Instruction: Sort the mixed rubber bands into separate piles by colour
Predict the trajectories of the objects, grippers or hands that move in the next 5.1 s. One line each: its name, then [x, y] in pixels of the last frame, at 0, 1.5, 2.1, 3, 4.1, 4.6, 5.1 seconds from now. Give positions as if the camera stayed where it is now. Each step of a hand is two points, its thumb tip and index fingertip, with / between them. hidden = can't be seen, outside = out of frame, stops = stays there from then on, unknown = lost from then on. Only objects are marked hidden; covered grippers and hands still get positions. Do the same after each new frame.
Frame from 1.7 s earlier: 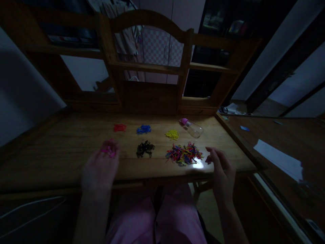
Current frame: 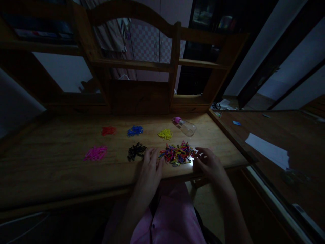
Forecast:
yellow rubber band: hidden [180, 149] [172, 153] [170, 133] hidden hidden hidden
red rubber band: hidden [167, 154] [170, 156] [167, 153] [124, 144] [117, 131] hidden
left hand: [163, 159]/[163, 150] [165, 156]/[170, 157] [170, 157]/[170, 155] [166, 154]/[167, 153] [127, 143]/[124, 144] [117, 132]/[119, 132] [168, 158]/[171, 157]
right hand: [198, 157]/[195, 150] [183, 148]/[183, 147] [173, 155]/[172, 155] [171, 132]/[171, 134] [209, 139]/[205, 143] [215, 140]/[209, 144] [216, 141]/[211, 149]

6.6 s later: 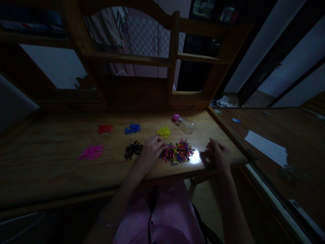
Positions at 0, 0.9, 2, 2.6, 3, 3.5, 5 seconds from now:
red rubber band: hidden hidden [164, 142] [98, 122] hidden hidden hidden
left hand: [168, 147]/[168, 148] [169, 156]/[172, 156] [165, 144]/[168, 141] [99, 123]/[99, 121] [102, 123]/[102, 124] [162, 153]/[165, 151] [161, 144]/[168, 143]

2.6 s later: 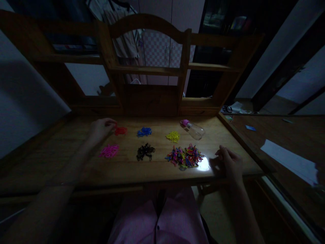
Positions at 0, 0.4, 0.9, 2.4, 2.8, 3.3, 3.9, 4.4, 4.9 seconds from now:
left hand: [117, 125]/[117, 124] [119, 125]/[119, 127] [172, 156]/[175, 154] [171, 148]/[177, 147] [179, 159]/[181, 159] [182, 160]/[183, 162] [187, 161]/[188, 159] [180, 159]/[183, 159] [183, 159]/[185, 161]
right hand: [222, 147]/[217, 154] [221, 147]/[217, 155] [221, 147]/[217, 154] [221, 147]/[216, 155] [221, 147]/[216, 155] [221, 147]/[217, 155] [190, 159]/[188, 160] [200, 150]/[197, 147] [209, 148]/[204, 150]

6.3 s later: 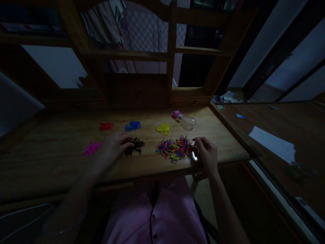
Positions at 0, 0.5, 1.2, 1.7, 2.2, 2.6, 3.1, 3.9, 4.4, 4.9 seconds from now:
left hand: [134, 142]/[135, 141] [147, 156]/[150, 158] [163, 148]/[168, 145] [169, 151]/[169, 146] [171, 153]/[174, 155] [170, 154]/[170, 154] [169, 147]/[169, 147] [162, 149]/[162, 152] [162, 147]/[162, 151] [162, 149]/[163, 153]
right hand: [198, 139]/[194, 141] [198, 139]/[194, 142] [198, 139]/[193, 142] [198, 139]/[193, 142] [197, 139]/[193, 141] [197, 139]/[193, 142] [187, 154]/[187, 151] [201, 142]/[201, 143] [192, 158]/[190, 155] [196, 157]/[192, 156]

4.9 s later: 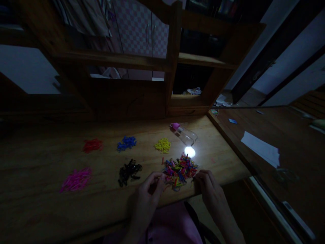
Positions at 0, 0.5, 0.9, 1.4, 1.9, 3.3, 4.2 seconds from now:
left hand: [165, 177]/[165, 179] [125, 185]/[130, 199] [144, 183]/[147, 185] [162, 192]/[167, 192] [162, 186]/[167, 189] [132, 192]/[145, 179] [161, 184]/[165, 184]
right hand: [200, 179]/[195, 178] [160, 173]/[152, 174] [178, 161]/[173, 155] [180, 167]/[176, 164] [183, 163]/[181, 163] [180, 142]/[177, 136] [176, 163]/[170, 161]

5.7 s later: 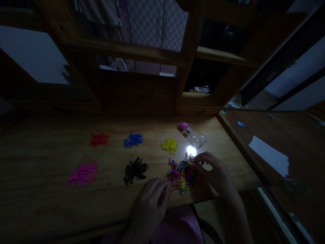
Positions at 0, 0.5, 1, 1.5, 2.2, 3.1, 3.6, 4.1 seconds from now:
left hand: [167, 188]/[172, 188] [166, 185]/[168, 172] [166, 186]/[170, 186] [166, 189]/[168, 189] [165, 191]/[168, 192] [166, 188]/[166, 188] unknown
right hand: [194, 164]/[195, 164] [181, 180]/[180, 180] [189, 173]/[188, 172] [189, 181]/[187, 181] [177, 185]/[175, 184] [172, 188]/[168, 180] [200, 172]/[198, 170] [214, 171]/[212, 169]

